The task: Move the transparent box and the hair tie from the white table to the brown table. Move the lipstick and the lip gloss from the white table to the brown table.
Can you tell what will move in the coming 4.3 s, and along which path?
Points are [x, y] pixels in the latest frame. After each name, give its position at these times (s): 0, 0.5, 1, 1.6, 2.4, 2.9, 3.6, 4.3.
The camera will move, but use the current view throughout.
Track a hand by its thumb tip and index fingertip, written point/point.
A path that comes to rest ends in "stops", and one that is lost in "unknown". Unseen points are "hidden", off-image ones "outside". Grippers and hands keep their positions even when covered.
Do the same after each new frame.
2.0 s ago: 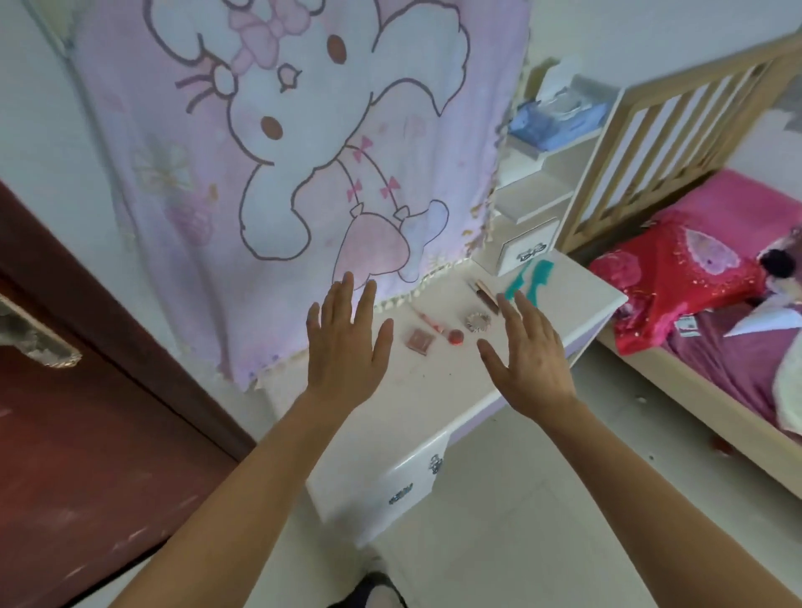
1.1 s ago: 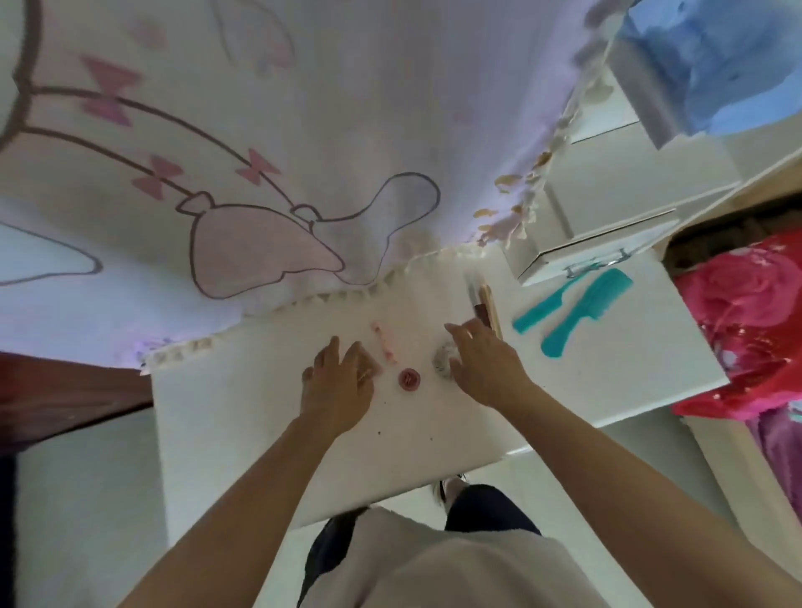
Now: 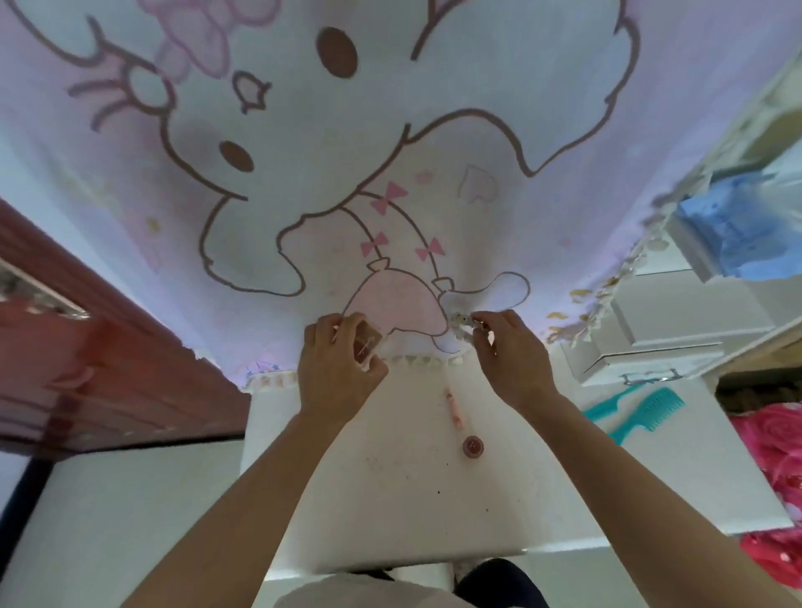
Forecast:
small transparent square box: [366, 342] [8, 557] hidden hidden hidden outside hidden hidden
cream scrunchie hair tie: [464, 326] [153, 422] hidden hidden hidden outside hidden hidden
left hand: [373, 362]/[363, 323] [41, 578]/outside unknown
right hand: [478, 330]/[474, 320] [165, 401]/[169, 399] unknown

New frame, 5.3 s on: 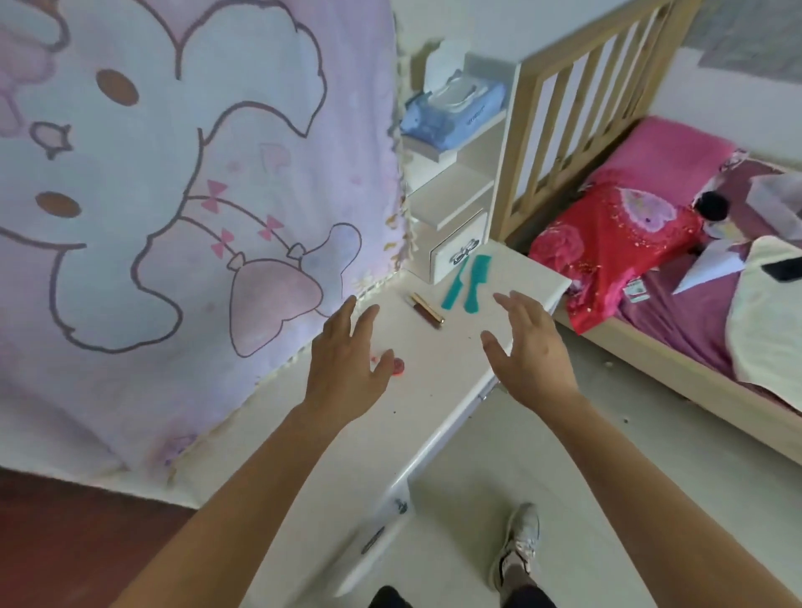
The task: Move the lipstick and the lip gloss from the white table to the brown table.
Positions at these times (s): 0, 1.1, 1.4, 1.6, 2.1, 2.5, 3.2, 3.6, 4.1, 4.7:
pale pink lipstick: [362, 353] [362, 353] [359, 368] [357, 380] [348, 423] [337, 479] hidden hidden hidden hidden
dark red lip gloss with white cap: [424, 312] [424, 312] [402, 326] [405, 333] [399, 300] [371, 365] hidden hidden hidden hidden
slim gold cosmetic tube: [429, 308] [429, 308] [408, 322] [412, 330] [390, 338] [361, 348] hidden hidden hidden hidden
left hand: [389, 351]/[372, 308] [374, 339]/[344, 333] [374, 351]/[356, 340] [369, 352]/[356, 341] [350, 342]/[331, 327] [359, 470]/[327, 462] unknown
right hand: [488, 335]/[500, 299] [428, 308]/[423, 284] [416, 328]/[406, 325] [420, 337]/[412, 333] [410, 298]/[392, 291] [383, 362]/[358, 366] unknown

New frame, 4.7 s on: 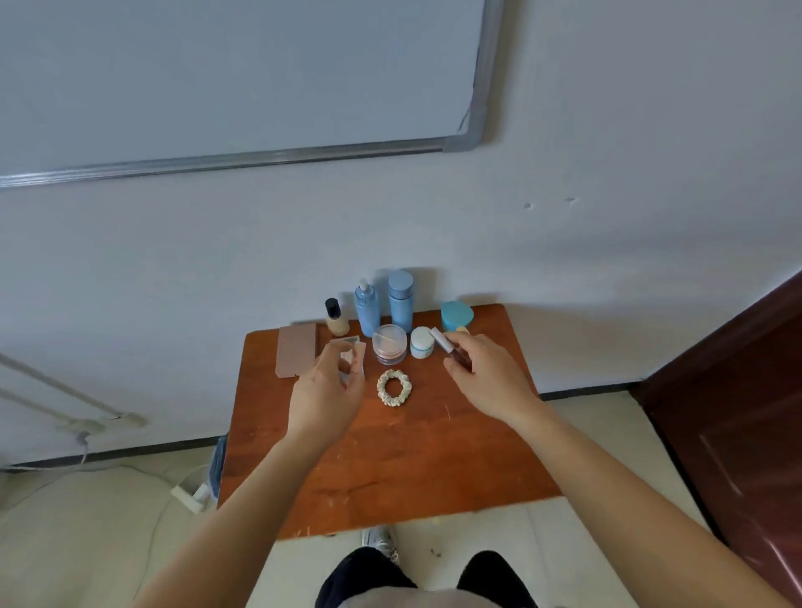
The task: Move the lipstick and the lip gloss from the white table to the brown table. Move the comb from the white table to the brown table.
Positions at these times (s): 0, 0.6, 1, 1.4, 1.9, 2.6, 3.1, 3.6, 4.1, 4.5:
pale pink lipstick: [358, 359] [370, 372] [372, 379] stops
dark red lip gloss with white cap: [449, 346] [426, 375] [417, 396] stops
slim gold cosmetic tube: [462, 331] [460, 358] [458, 372] [437, 369] [441, 367] [448, 372] stops
left hand: [362, 358]/[352, 344] [372, 379]/[368, 376] [377, 385]/[371, 380] [370, 415]/[365, 396] [369, 419]/[365, 401] [492, 275]/[491, 241] unknown
right hand: [446, 354]/[442, 328] [425, 379]/[426, 365] [447, 370]/[446, 348] [432, 379]/[442, 342] [443, 374]/[448, 355] [625, 347]/[685, 321] unknown

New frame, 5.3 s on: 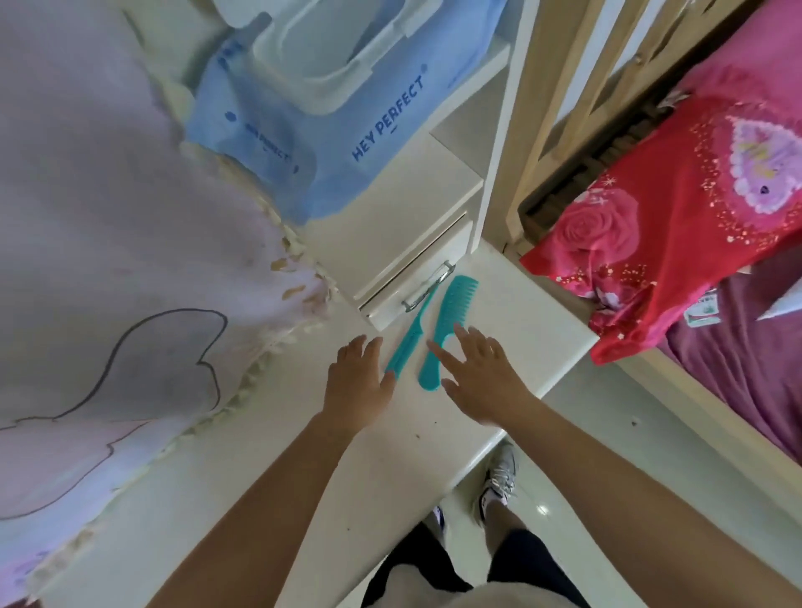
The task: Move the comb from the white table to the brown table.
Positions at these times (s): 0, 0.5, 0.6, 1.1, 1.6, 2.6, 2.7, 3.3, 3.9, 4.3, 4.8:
teal rat-tail comb: [410, 338] [414, 333] [413, 335] [416, 353] [362, 443] hidden hidden hidden hidden outside hidden
teal wide-tooth comb: [449, 323] [449, 323] [467, 312] [475, 337] [405, 366] outside outside hidden outside outside outside
left hand: [390, 368]/[375, 336] [401, 359]/[394, 347] [399, 360]/[393, 351] [403, 386]/[398, 382] [364, 479]/[357, 480] unknown
right hand: [441, 376]/[432, 336] [481, 360]/[488, 352] [469, 350]/[484, 343] [475, 369]/[482, 361] [421, 412]/[422, 397] outside outside unknown

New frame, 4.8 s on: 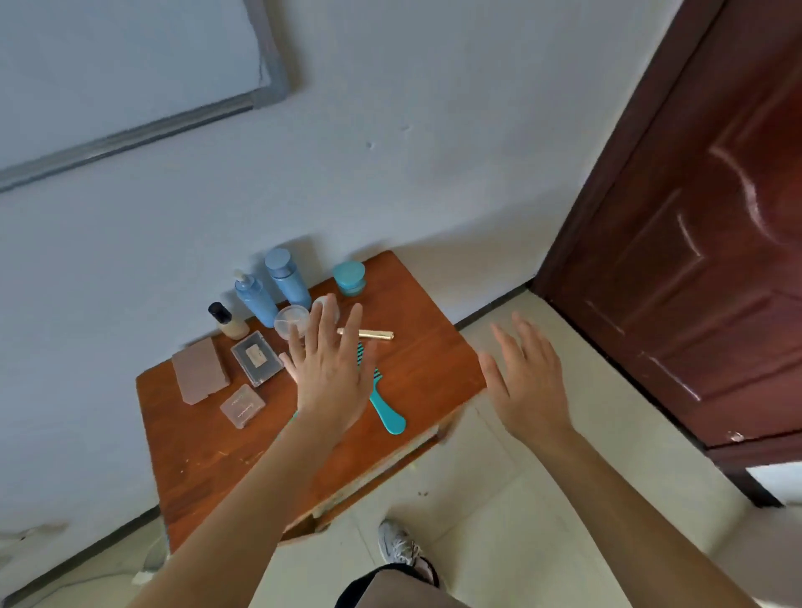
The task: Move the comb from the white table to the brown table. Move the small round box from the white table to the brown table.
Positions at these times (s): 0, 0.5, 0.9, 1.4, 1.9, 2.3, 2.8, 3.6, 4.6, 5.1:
small round red box: outside outside outside outside outside hidden hidden outside [352, 388] [336, 407]
left hand: [372, 338]/[358, 307] outside outside outside outside outside outside outside [308, 466]/[277, 438] [291, 456]/[277, 424]
right hand: [486, 351]/[494, 325] outside outside unknown

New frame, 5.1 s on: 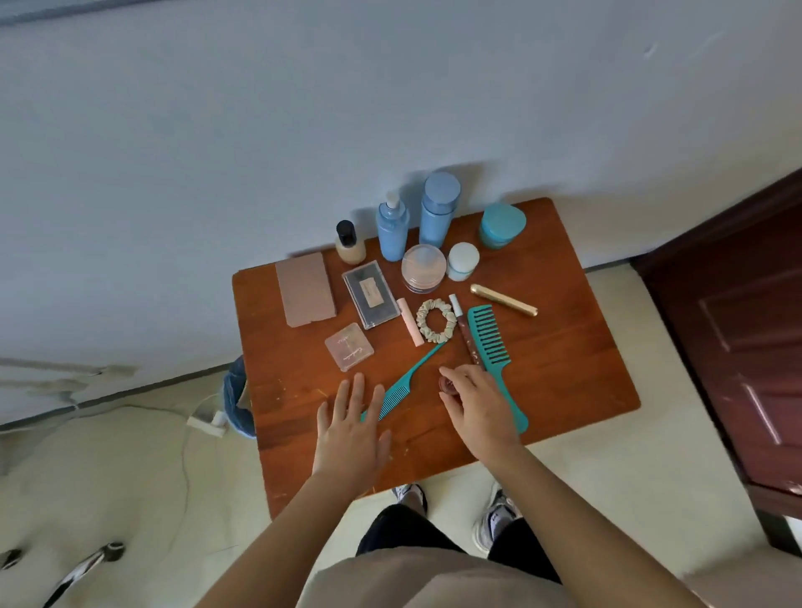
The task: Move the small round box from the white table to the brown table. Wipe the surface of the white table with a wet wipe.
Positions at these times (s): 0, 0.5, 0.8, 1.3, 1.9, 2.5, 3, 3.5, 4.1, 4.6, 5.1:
left hand: [392, 424]/[379, 382] [394, 415]/[381, 372] [590, 465]/[596, 399] outside unknown
right hand: [443, 395]/[445, 371] [472, 397]/[485, 370] [732, 544]/[760, 507] unknown

